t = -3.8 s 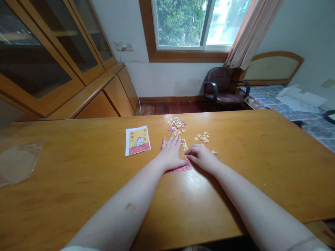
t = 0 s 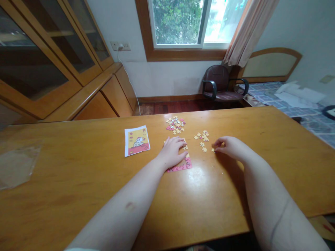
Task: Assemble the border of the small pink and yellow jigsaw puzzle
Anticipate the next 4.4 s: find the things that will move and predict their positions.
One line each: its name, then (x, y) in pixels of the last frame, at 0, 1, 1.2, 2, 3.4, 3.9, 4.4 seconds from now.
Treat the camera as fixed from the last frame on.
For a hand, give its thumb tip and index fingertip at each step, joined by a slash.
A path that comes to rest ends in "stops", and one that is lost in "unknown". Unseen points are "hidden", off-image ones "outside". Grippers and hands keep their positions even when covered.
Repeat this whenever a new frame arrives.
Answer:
small yellow edge piece: (213, 149) (214, 150) (215, 151) (189, 151) (187, 154) stops
left hand: (187, 153)/(188, 146) (186, 151)/(187, 143) (186, 150)/(187, 142) (186, 149)/(188, 150) (185, 149)/(185, 152) stops
right hand: (216, 150)/(215, 148) (215, 151)/(215, 150) (216, 152)/(216, 152) (195, 150)/(193, 151) (191, 155)/(191, 155) stops

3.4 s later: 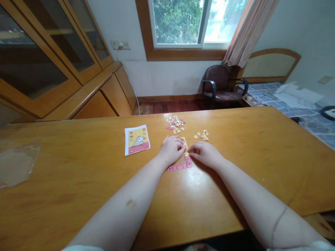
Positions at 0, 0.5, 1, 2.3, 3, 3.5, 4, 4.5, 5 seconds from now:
left hand: (185, 149)/(185, 151) (184, 149)/(184, 152) (184, 149)/(183, 151) (184, 151)/(185, 152) (185, 152)/(184, 154) (178, 142)/(179, 144) (177, 142)/(180, 141) (181, 144)/(183, 144) (180, 144)/(183, 144)
right hand: (191, 154)/(190, 154) (189, 155)/(189, 154) (189, 155)/(189, 155) (188, 157)/(188, 155) (190, 160)/(189, 157) (190, 161)/(190, 158) (204, 142)/(203, 143) (210, 145)/(210, 147) (206, 151)/(206, 151)

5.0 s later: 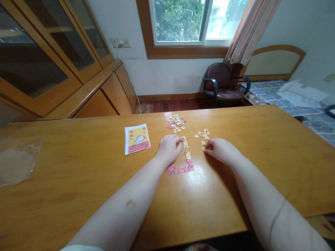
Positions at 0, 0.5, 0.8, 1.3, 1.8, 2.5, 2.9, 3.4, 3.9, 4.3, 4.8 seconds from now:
yellow puzzle piece: (207, 138) (207, 138) (207, 138) (207, 139) (209, 144) (208, 147) (210, 145) stops
right hand: (207, 150)/(207, 151) (212, 142)/(212, 144) (209, 140)/(210, 140) (208, 140)/(210, 141) (209, 147)/(214, 149) (210, 149)/(209, 146) (211, 148)/(213, 147) (213, 137)/(212, 137) (210, 136)/(208, 131) (215, 136)/(209, 133) (217, 137)/(210, 133)

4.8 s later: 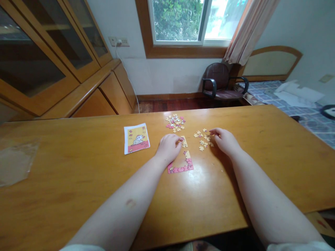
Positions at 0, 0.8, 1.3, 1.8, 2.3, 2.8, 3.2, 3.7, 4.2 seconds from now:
left hand: (180, 143)/(183, 142) (180, 143)/(183, 142) (180, 142)/(183, 142) (181, 144)/(184, 144) (180, 142)/(183, 142) (180, 142)/(183, 142) (178, 142)/(182, 142) (176, 140)/(179, 141) (175, 138)/(179, 137)
right hand: (216, 136)/(209, 133) (213, 139)/(211, 137) (214, 137)/(213, 138) (215, 139)/(212, 139) (216, 141)/(212, 140) (216, 141)/(212, 141) (214, 138)/(211, 137) (206, 136)/(203, 135) (207, 136)/(204, 134)

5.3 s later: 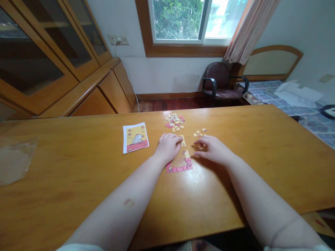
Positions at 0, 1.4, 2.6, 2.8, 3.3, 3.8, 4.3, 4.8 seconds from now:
left hand: (180, 143)/(184, 142) (180, 143)/(184, 141) (145, 136)/(149, 132) (157, 143)/(161, 141) (163, 147)/(166, 141) stops
right hand: (195, 153)/(195, 146) (192, 156)/(192, 146) (205, 145)/(202, 144) (205, 147)/(201, 146) (206, 145)/(202, 144) (206, 145)/(203, 147) (204, 148)/(199, 147) (202, 151)/(201, 150)

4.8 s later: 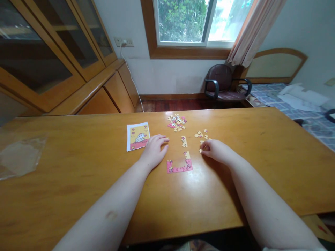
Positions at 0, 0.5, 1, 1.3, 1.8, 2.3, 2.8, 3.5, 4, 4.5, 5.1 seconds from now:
yellow knobbed puzzle piece: (200, 150) (194, 144) (180, 136) (179, 136) (178, 137) (174, 140) (175, 139) (174, 146) (168, 150) stops
left hand: (167, 145)/(169, 141) (168, 139)/(171, 138) (178, 140)/(181, 133) (178, 141)/(181, 135) (168, 132)/(172, 131) (160, 125)/(163, 123) stops
right hand: (203, 152)/(202, 151) (196, 143)/(195, 143) (182, 137)/(181, 133) (181, 136)/(182, 132) (184, 136)/(180, 135) (177, 144)/(174, 140) (180, 144)/(175, 139) (176, 148)/(176, 147) (171, 155)/(170, 153) (170, 156)/(169, 154) (195, 123)/(193, 129)

